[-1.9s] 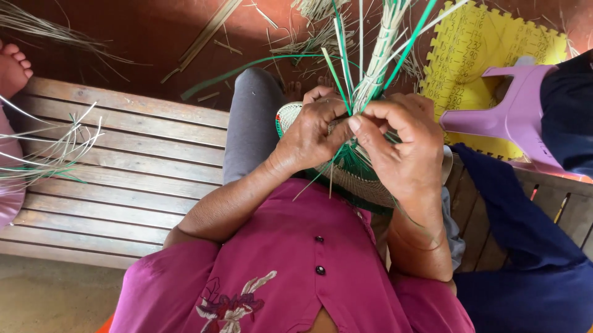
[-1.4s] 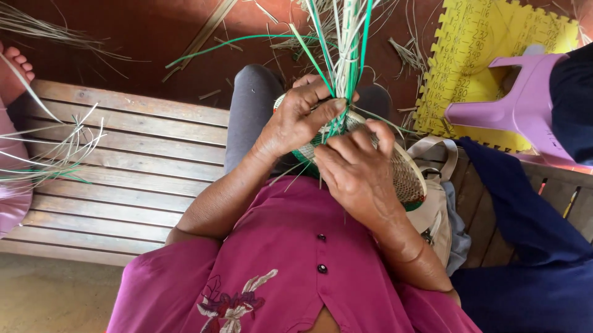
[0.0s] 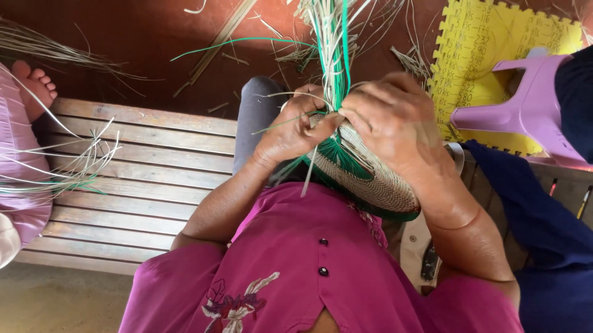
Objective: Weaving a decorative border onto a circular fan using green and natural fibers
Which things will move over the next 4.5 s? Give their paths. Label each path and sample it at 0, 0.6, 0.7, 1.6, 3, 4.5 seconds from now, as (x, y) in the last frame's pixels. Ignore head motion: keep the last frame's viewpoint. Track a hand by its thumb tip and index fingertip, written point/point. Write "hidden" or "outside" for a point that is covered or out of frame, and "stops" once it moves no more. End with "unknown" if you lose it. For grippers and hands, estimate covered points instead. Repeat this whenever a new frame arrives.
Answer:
round woven fan with green and natural fiber handle: (341, 150) (312, 137) (311, 135) (313, 123) (364, 157) (365, 159)
left hand: (340, 116)/(341, 112) (300, 101)/(289, 84) (295, 101)/(288, 86) (301, 90)/(310, 72) (360, 106)/(383, 80) (380, 103)/(401, 85)
right hand: (339, 101)/(350, 105) (333, 151)/(321, 116) (326, 154)/(318, 118) (290, 179)/(302, 132) (384, 121)/(386, 115) (393, 100)/(401, 100)

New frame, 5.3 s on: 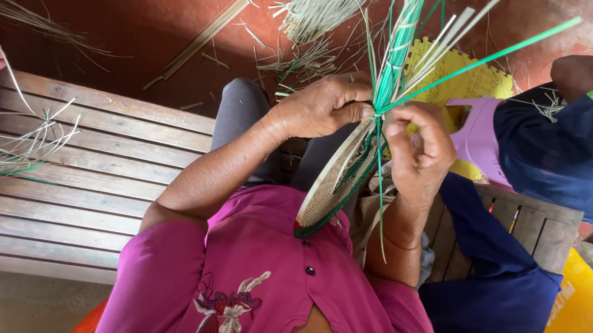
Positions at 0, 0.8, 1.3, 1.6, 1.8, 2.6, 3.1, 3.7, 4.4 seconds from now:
round woven fan with green and natural fiber handle: (357, 159) (355, 158) (350, 160) (352, 158) (364, 148) (362, 157) (359, 158) (369, 159) (342, 145)
left hand: (376, 108)/(394, 98) (378, 108)/(389, 104) (378, 106)/(369, 114) (370, 108)/(377, 108) (369, 109)/(379, 107) (368, 115)/(381, 107) (368, 116)/(381, 109) (367, 116)/(374, 111) (350, 99)/(366, 93)
right hand: (393, 118)/(395, 111) (391, 103)/(398, 106) (359, 132)/(360, 135) (356, 151)/(359, 153) (351, 167)/(350, 162) (376, 148)/(382, 134) (371, 128)/(377, 113) (390, 103)/(376, 95) (357, 109)/(366, 96)

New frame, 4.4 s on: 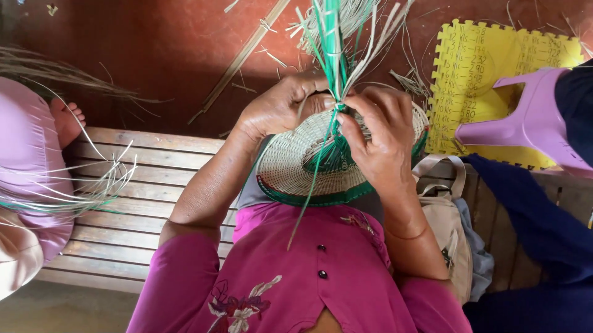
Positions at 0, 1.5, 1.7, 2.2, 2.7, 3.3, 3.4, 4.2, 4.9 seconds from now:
left hand: (337, 102)/(353, 94) (345, 104)/(366, 82) (345, 106)/(364, 101) (350, 97)/(353, 100) (350, 97)/(351, 101) (351, 100)/(351, 105) (350, 100)/(350, 106) (355, 104)/(361, 104) (359, 106)/(368, 97)
right hand: (339, 111)/(344, 98) (376, 78)/(377, 80) (382, 85)/(390, 88) (350, 103)/(352, 105) (361, 104)/(361, 102) (368, 109)/(371, 107) (369, 110)/(373, 108) (367, 119)/(368, 115) (368, 110)/(373, 105)

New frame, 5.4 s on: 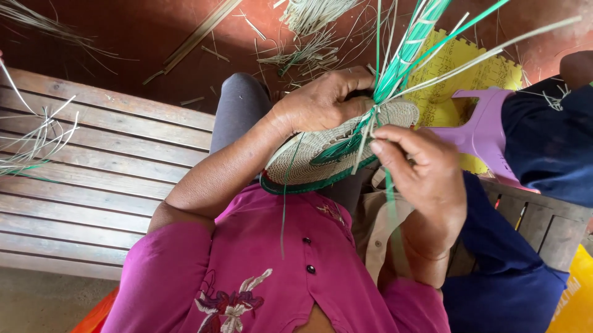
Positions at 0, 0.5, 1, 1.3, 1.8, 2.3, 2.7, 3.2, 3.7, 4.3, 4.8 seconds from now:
round woven fan with green and natural fiber handle: (348, 143) (350, 144) (348, 146) (349, 145) (348, 140) (348, 137) (352, 140) (343, 139) (337, 135) stops
left hand: (376, 106)/(377, 106) (377, 105)/(388, 99) (377, 103)/(385, 103) (378, 107)/(389, 102) (378, 97)/(366, 104) (368, 76)/(365, 89) (376, 81)/(354, 96) (365, 99)/(378, 81) (349, 90)/(363, 77) (352, 90)/(358, 89) (345, 85)/(351, 85)
right hand: (375, 144)/(377, 133) (346, 158)/(348, 142) (375, 125)/(386, 116) (391, 108)/(386, 101) (560, 145)/(575, 147) unknown

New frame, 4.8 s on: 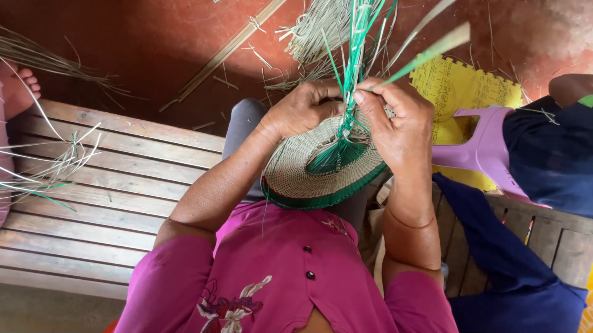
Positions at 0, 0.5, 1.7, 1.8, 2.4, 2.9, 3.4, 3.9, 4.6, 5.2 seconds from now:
left hand: (344, 108)/(350, 108) (346, 101)/(337, 113) (351, 107)/(350, 116) (350, 107)/(350, 116) (341, 111)/(345, 114) (342, 105)/(341, 114) (348, 106)/(345, 116) (347, 109)/(340, 118) (352, 112)/(348, 116) (337, 116)/(337, 121)
right hand: (358, 93)/(357, 87) (323, 152)/(319, 144) (346, 117)/(347, 116) (349, 119)/(350, 117) (357, 110)/(358, 110) (356, 115)/(348, 117) (356, 110)/(355, 109) (355, 103)/(357, 105) (382, 84)/(382, 78) (352, 101)/(353, 97)

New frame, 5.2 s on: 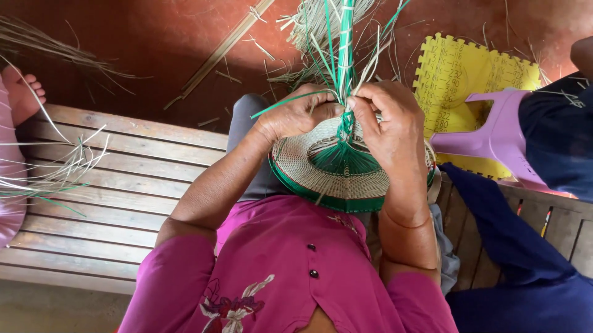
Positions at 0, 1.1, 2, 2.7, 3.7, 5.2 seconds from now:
round woven fan with green and natural fiber handle: (343, 153) (339, 152) (342, 152) (336, 151) (331, 158) (341, 165)
left hand: (340, 110)/(339, 115) (337, 110)/(337, 114) (338, 110)/(341, 113) (338, 109)/(340, 115) (320, 126)/(315, 128) (332, 134)/(341, 112)
right hand: (353, 95)/(355, 90) (337, 112)/(341, 106) (368, 104)/(365, 104) (323, 123)/(321, 119) (369, 158)/(359, 139) (348, 138)/(345, 129)

